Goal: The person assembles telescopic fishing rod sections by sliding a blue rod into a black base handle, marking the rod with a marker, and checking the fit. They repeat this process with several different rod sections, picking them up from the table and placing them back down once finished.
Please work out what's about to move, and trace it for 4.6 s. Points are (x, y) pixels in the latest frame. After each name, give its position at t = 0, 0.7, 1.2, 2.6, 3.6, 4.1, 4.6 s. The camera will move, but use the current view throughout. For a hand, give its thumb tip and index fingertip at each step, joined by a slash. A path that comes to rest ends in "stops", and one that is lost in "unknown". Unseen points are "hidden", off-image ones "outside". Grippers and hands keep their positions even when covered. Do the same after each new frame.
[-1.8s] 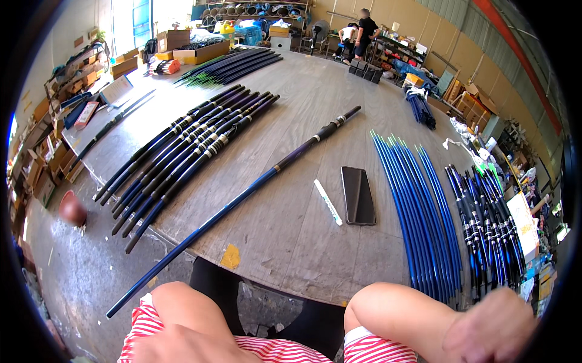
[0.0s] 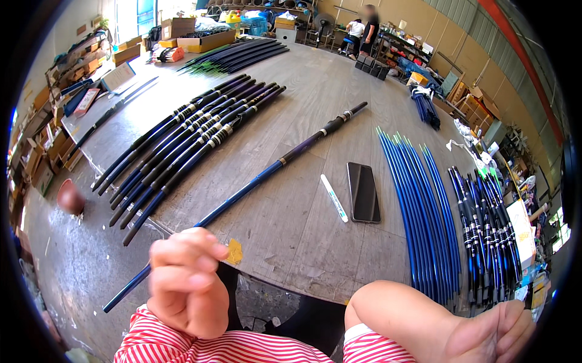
assembled blue and black telescopic fishing rod: (286, 159) (274, 167) (259, 181) (379, 237) (267, 272) (203, 261) (178, 259)
left hand: (214, 287)/(210, 280) (117, 293)/(122, 294) (122, 314)/(124, 312) (209, 282)/(233, 322) (76, 229)/(90, 222) (285, 283)/(294, 272) (238, 270)/(243, 270)

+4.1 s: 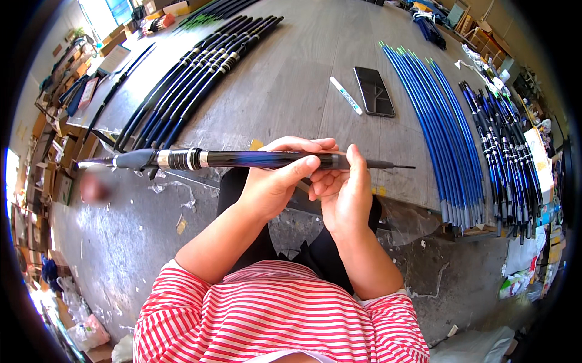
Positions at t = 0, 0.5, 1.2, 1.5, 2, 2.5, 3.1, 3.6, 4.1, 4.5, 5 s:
assembled blue and black telescopic fishing rod: (227, 159) (202, 157) (182, 155) (181, 158) (180, 163) (180, 168) (254, 93) (288, 94) (227, 84) (215, 90) (215, 90)
left hand: (308, 156)/(316, 146) (261, 147)/(266, 147) (184, 146)/(188, 137) (179, 150)/(184, 141) (179, 154)/(183, 145) (184, 162)/(187, 155) (287, 126)/(277, 111) (294, 135)/(287, 113) (204, 130)/(197, 123) (281, 136)/(279, 116) (281, 137)/(280, 123)
right hand: (356, 147)/(318, 157) (442, 181)/(400, 148) (354, 181)/(358, 166) (351, 184)/(358, 167) (346, 190)/(356, 180) (337, 197)/(344, 186) (292, 216)/(307, 177) (266, 177)/(282, 152) (313, 143)/(320, 134) (338, 148)/(341, 143) (500, 203)/(507, 205)

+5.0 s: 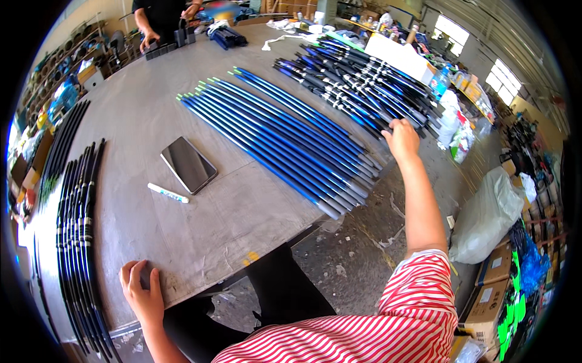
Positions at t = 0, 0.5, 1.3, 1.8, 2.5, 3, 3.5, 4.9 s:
black fishing rod base handle: (341, 102) (335, 98) (107, 191) (113, 192) (46, 208) hidden hidden (69, 175)
blue rod section with green tip: (255, 156) (255, 156) (255, 156) (248, 151) (214, 138) (179, 272) (176, 269) (234, 247)
left hand: (154, 274)/(144, 265) (156, 270)/(147, 264) (179, 285)/(183, 280) (145, 258)/(153, 258) (84, 265)/(91, 260) unknown
right hand: (385, 133)/(393, 127) (384, 126)/(387, 130) (211, 298)/(193, 286) (320, 216)/(323, 201) (330, 265)/(321, 275) (326, 281)/(333, 288) (326, 284)/(333, 291) (285, 270)/(266, 286)

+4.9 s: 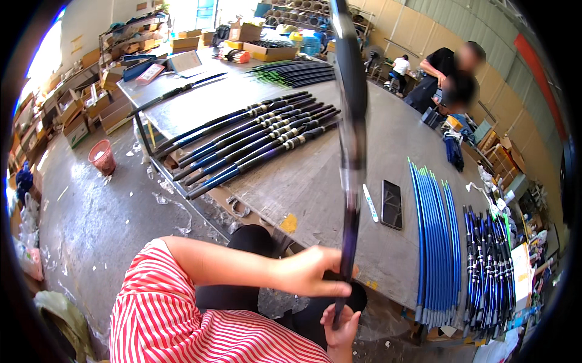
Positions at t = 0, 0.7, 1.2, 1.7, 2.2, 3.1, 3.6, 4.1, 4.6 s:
black fishing rod base handle: (353, 118) (332, 271) (318, 307) (331, 325) (355, 315) (424, 200) (433, 178) (453, 171) (417, 156)
blue rod section with green tip: (346, 268) (282, 150) (230, 220) (218, 231) (246, 239) (304, 252) (309, 244) (321, 230) (287, 213)
left hand: (346, 286)/(355, 265) (258, 99)/(283, 107) (226, 215)/(241, 216) (223, 235)/(238, 246) (242, 257)/(236, 268) (299, 256)/(297, 275) (300, 254)/(306, 273) (190, 264)/(188, 265) (161, 261)/(149, 255)
right hand: (362, 310)/(337, 305) (362, 343)/(351, 349) (393, 358)/(389, 358) (420, 362)/(416, 361) (487, 336)/(481, 319) (311, 262)/(323, 244) (331, 246)/(346, 227) (426, 182)/(421, 182) (391, 161)/(386, 166)

